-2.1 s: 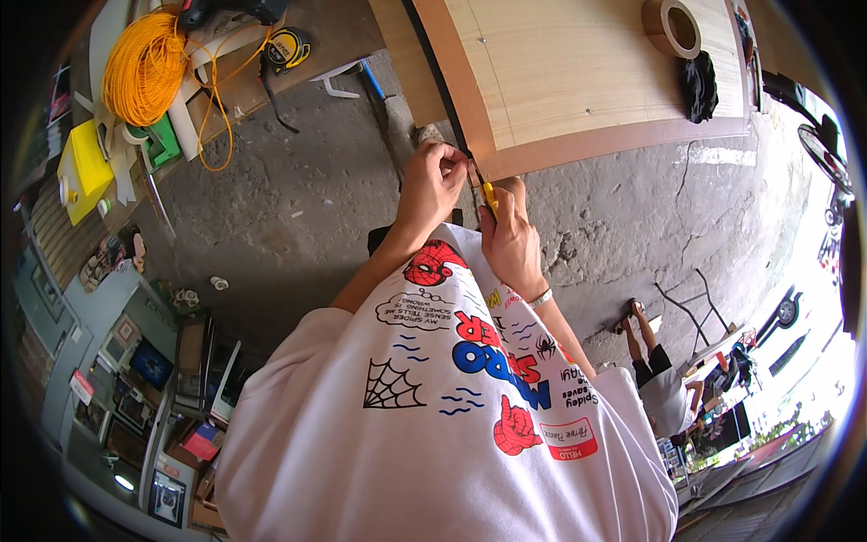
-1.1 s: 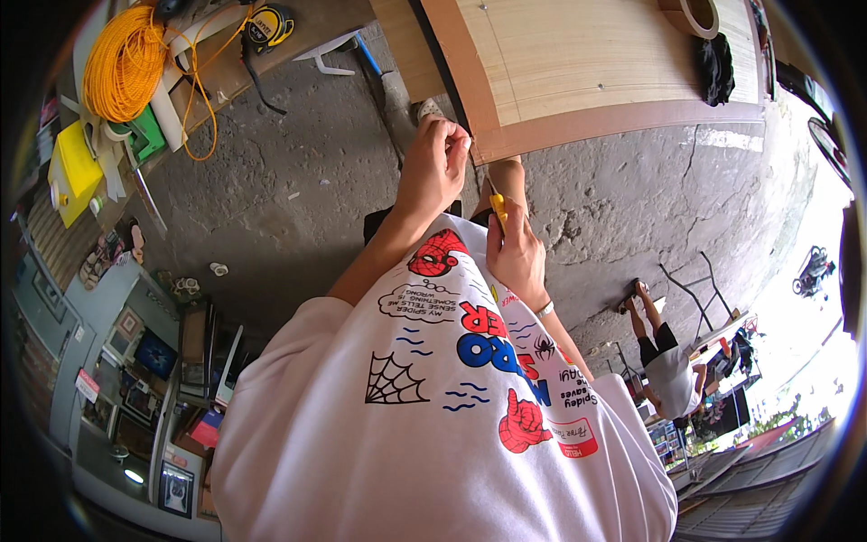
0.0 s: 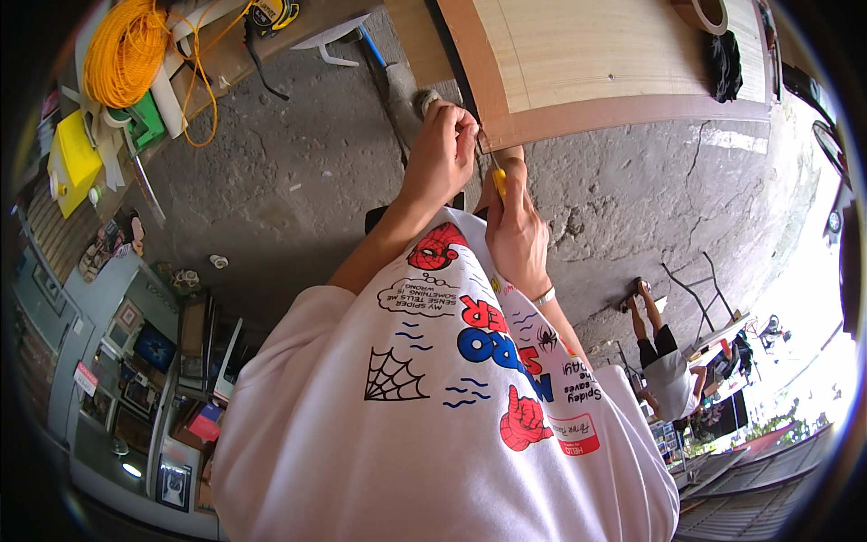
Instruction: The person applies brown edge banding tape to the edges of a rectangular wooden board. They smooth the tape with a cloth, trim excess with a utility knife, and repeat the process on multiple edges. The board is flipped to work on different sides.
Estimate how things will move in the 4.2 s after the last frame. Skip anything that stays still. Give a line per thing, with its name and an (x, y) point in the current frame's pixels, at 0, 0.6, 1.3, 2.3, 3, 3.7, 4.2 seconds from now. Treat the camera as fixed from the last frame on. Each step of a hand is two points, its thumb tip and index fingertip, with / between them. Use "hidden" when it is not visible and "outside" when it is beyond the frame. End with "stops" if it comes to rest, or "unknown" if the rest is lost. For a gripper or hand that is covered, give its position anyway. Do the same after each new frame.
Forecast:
yellow utility knife: (500, 180) (505, 200) (497, 179) (505, 203) (569, 189) (672, 217) (715, 251)
left hand: (474, 126)/(467, 121) (475, 125)/(465, 122) (474, 126)/(464, 122) (471, 125)/(462, 122) (457, 159)/(449, 155) (433, 157)/(428, 162) (716, 232)/(715, 231)
right hand: (495, 196)/(507, 178) (500, 212)/(514, 191) (492, 194)/(505, 171) (500, 218)/(513, 198) (549, 198)/(552, 197) (654, 220)/(655, 219) (708, 248)/(717, 237)

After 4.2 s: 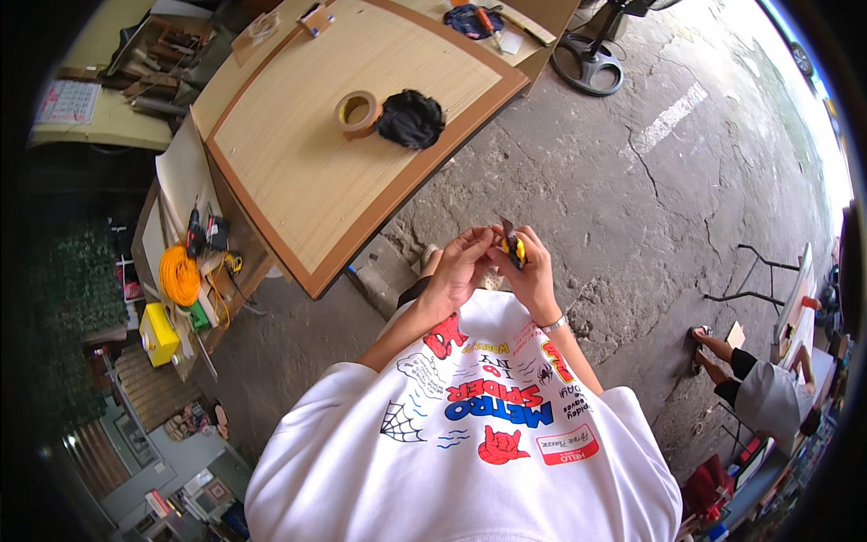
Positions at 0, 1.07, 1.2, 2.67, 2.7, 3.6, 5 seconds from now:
yellow utility knife: (513, 247) (633, 95) (639, 58) (555, 107) (553, 106) (543, 94) (583, 115)
left hand: (486, 233)/(494, 232) (531, 83)/(537, 100) (494, 61)/(499, 74) (517, 88)/(518, 90) (517, 88)/(517, 90) (514, 87)/(516, 87) (517, 83)/(516, 81)
right hand: (496, 252)/(497, 234) (616, 93)/(621, 98) (624, 55)/(627, 52) (563, 122)/(560, 106) (559, 121)/(557, 106) (553, 107)/(548, 92) (579, 124)/(584, 115)

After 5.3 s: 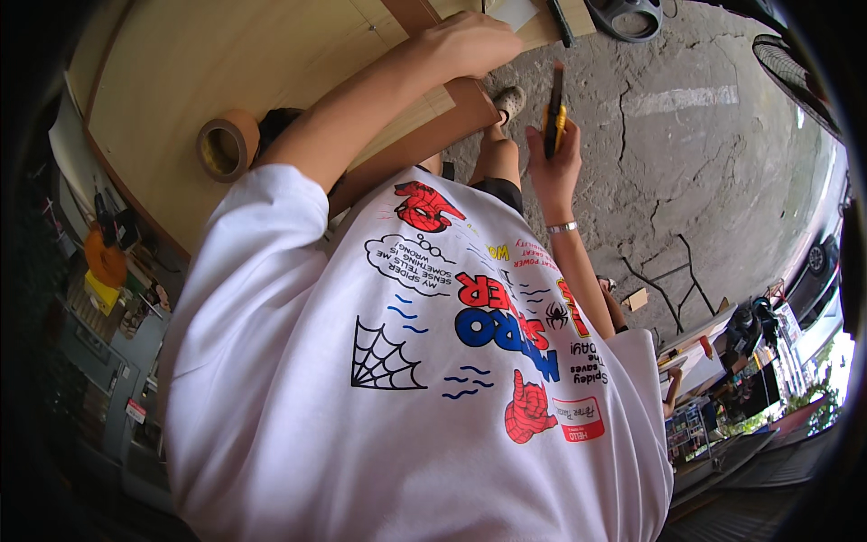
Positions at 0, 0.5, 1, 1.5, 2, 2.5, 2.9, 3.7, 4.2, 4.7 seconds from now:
yellow utility knife: (555, 119) (523, 79) (512, 63) (524, 89) (560, 10) outside stops
roll of brown tape: (228, 145) (228, 145) (228, 145) (228, 145) (228, 145) (228, 145) (228, 145) (228, 145) (225, 149) outside
black cloth: (278, 126) (278, 126) (278, 126) (278, 126) (278, 126) (278, 126) (278, 126) (278, 126) (280, 153) outside
left hand: (482, 68)/(485, 56) (429, 103)/(419, 88) (432, 104)/(422, 87) (474, 131)/(469, 85) (520, 157)/(493, 97) (412, 210)/(407, 197) (367, 162)/(381, 143) (381, 140)/(364, 134) (363, 184)/(364, 151) (358, 185)/(369, 156)
right hand: (528, 132)/(551, 122) (494, 101)/(526, 75) (490, 92)/(521, 59) (500, 110)/(531, 78) (554, 30)/(563, 22) (467, 89)/(445, 45) (465, 142)/(439, 89) (311, 120)/(307, 86) (271, 133)/(247, 141) outside

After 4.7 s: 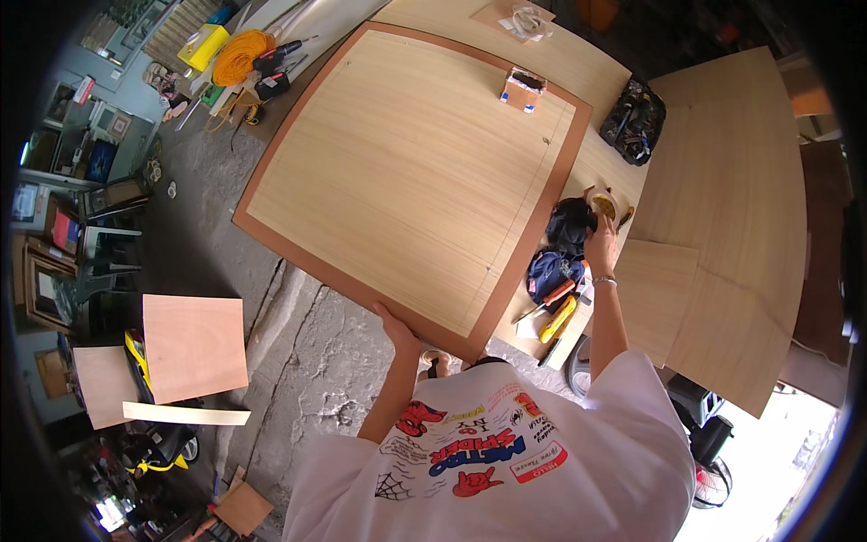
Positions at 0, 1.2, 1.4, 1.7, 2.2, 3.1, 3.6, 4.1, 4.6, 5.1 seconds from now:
small open cardboard box: (523, 89) (623, 173) stops
wooden board with brown taped edges: (413, 173) (413, 173) (413, 173) (413, 173) (413, 174) (356, 120) (297, 40) (334, 47) (400, 111) (435, 153)
left hand: (375, 303)/(390, 297) (368, 312)/(379, 303) (362, 311)/(372, 302) (357, 308)/(366, 304) (339, 286)/(348, 288) (215, 284)/(228, 282) (68, 142)/(86, 131) unknown
right hand: (587, 227)/(594, 209) (614, 179)/(638, 178) (620, 165)/(648, 162) (562, 92)/(576, 87) (528, 78)/(547, 86) (586, 75)/(570, 84) (504, 133)/(503, 126) (342, 275)/(366, 258) (342, 296)/(353, 292) (333, 292)/(334, 293)

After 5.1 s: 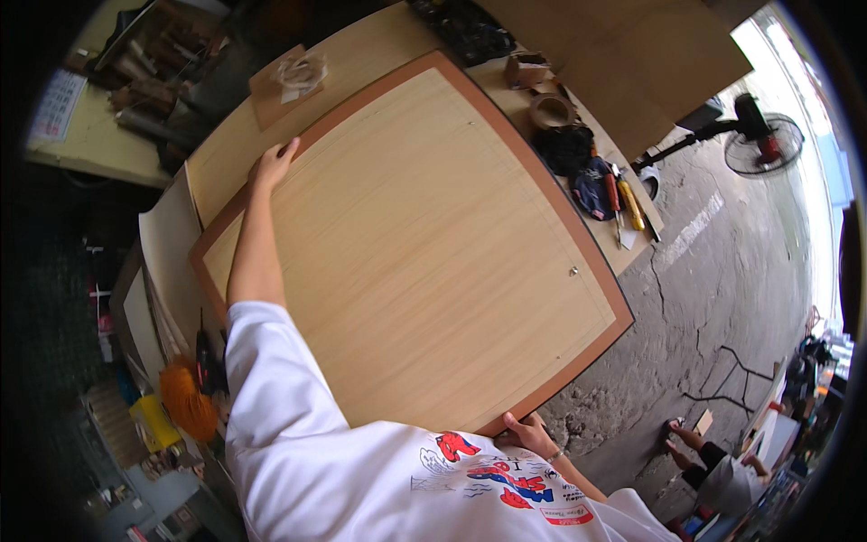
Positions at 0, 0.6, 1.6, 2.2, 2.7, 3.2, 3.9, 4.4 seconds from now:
roll of brown tape: (551, 112) (551, 112) (551, 112) (628, 104) (634, 327) (643, 359) (667, 341) (652, 358)
wooden board with brown taped edges: (413, 251) (415, 256) (399, 268) stops
left hand: (298, 139)/(283, 147) (320, 137)/(301, 144) (478, 426)/(501, 420) (467, 421)/(455, 425) (616, 313)/(609, 293) (627, 326)/(620, 326) (734, 364)/(733, 368) (760, 406)/(764, 412)
right hand: (507, 414)/(501, 411) (513, 408)/(506, 405) (558, 119)/(549, 115) (631, 139)/(632, 121) (646, 338)/(645, 330) (642, 388)/(648, 367) (658, 346)/(652, 342) (651, 372)/(649, 349)

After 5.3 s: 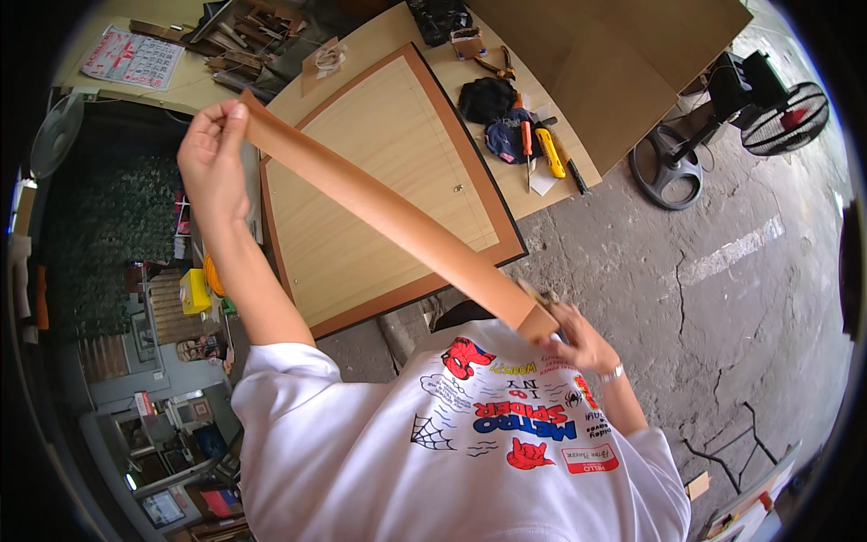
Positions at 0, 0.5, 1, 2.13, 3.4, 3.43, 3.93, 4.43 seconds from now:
roll of brown tape: (538, 318) (531, 298) (490, 195) (480, 183) (480, 191) (480, 193) (496, 188) (483, 193)
left hand: (245, 100)/(244, 98) (357, 76)/(355, 79) (406, 45)/(402, 50) stops
right hand: (532, 341)/(540, 325) (525, 304)/(537, 302) (482, 194)/(490, 203) (473, 181)/(481, 191) (480, 195)/(488, 199) (481, 197)/(489, 200) (489, 189)/(505, 198) (478, 199)/(494, 205)

